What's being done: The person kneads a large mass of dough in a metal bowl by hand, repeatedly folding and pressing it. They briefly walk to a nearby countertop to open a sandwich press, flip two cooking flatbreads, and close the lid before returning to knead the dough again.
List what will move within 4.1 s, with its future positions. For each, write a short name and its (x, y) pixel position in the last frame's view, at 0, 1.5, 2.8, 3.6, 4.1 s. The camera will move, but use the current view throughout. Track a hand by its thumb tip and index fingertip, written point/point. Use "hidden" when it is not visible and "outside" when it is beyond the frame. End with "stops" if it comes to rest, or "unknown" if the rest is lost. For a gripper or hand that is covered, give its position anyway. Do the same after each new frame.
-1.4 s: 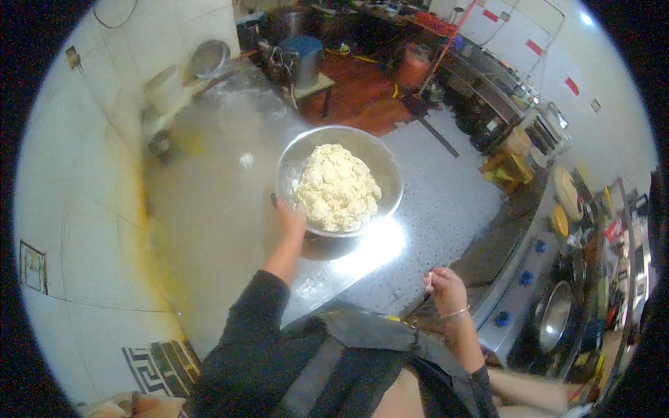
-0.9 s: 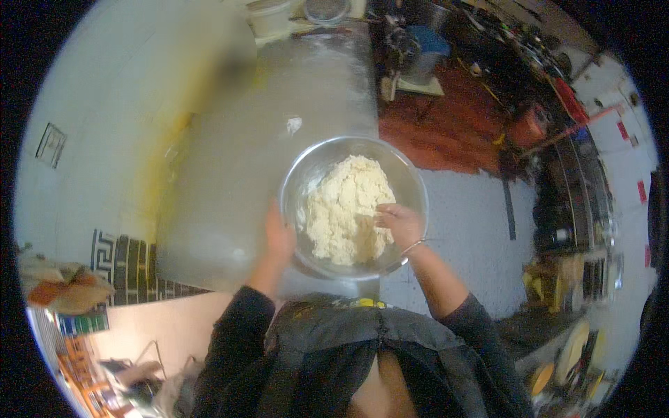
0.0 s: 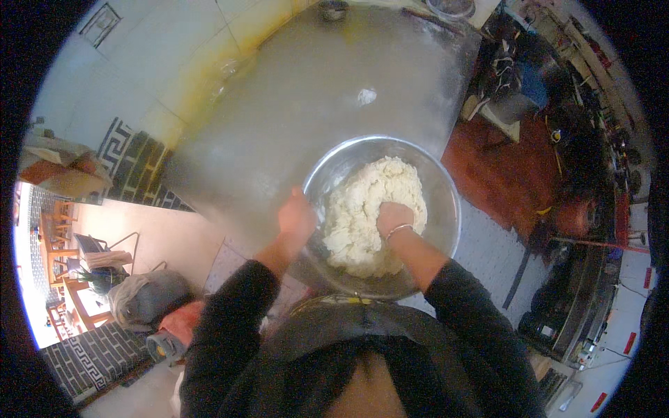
large metal mixing bowl: (380, 217) (394, 209) stops
large lump of dough: (374, 216) (376, 223) (387, 212) (392, 225) (393, 212)
left hand: (306, 204)/(300, 199) (324, 192)/(317, 184) (321, 195)/(318, 189) stops
right hand: (385, 215)/(386, 215) (391, 251)/(402, 247) (391, 146)/(399, 155) (374, 258)/(382, 254) (370, 223)/(373, 223)

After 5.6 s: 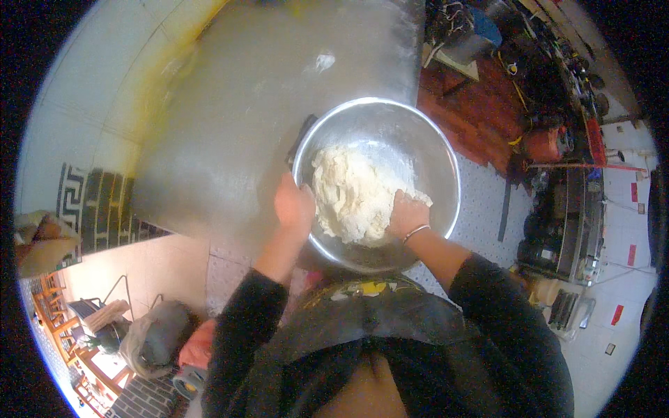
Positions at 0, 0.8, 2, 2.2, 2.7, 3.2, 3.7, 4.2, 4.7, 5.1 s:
large metal mixing bowl: (376, 184) (366, 184) (370, 174) (360, 178) (363, 185) (368, 167) stops
large lump of dough: (361, 194) (354, 186) (350, 185) (340, 194) (344, 208) (346, 183) (340, 175) (346, 174) (358, 168) (377, 11)
left hand: (303, 186)/(295, 181) (298, 207)/(273, 197) (329, 253)/(317, 256) (341, 266)/(328, 275) (388, 259)/(379, 273) (373, 250)/(363, 265) (323, 223)/(326, 224) (322, 221)/(325, 206) (385, 190)/(350, 206) (419, 34)/(381, 2)
right hand: (394, 217)/(401, 201) (387, 189)/(388, 170) (406, 75)/(399, 68) (361, 68)/(353, 57) (345, 53)/(339, 48) (390, 13)/(385, 10) (303, 127)/(303, 142) (308, 132)/(309, 153) (341, 118)/(330, 140) outside

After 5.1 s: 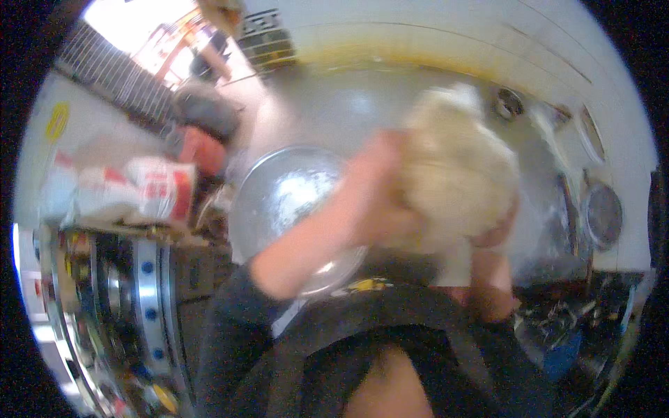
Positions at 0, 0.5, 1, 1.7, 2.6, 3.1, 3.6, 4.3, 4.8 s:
large lump of dough: (455, 172) (494, 219) (489, 219) (476, 204) stops
left hand: (418, 213)/(418, 145) (476, 250)/(487, 227) (272, 226)/(266, 211) (259, 189)/(254, 172) (262, 198)/(261, 183) (257, 207)/(255, 195) (261, 205)/(258, 193) (259, 212)/(256, 203) (259, 225)/(254, 217)
right hand: (513, 188)/(480, 163) (520, 224)/(522, 219) (501, 198)/(506, 188) (328, 223)/(345, 205) (304, 229)/(301, 213) (338, 241)/(340, 228) (341, 223)/(346, 212) (298, 271)/(296, 265) (358, 199)/(359, 189)

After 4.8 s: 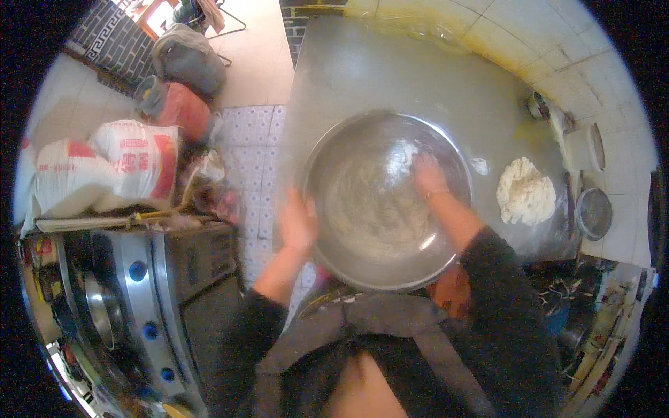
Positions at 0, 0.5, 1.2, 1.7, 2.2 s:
left hand: (308, 202)/(298, 193) (309, 189)/(295, 169) (319, 249)/(306, 232) (307, 188)/(300, 182) (306, 205)/(297, 204)
right hand: (411, 172)/(411, 161) (363, 245)/(363, 233) (412, 193)/(425, 190) (343, 213)/(346, 200) (339, 216)/(343, 207)

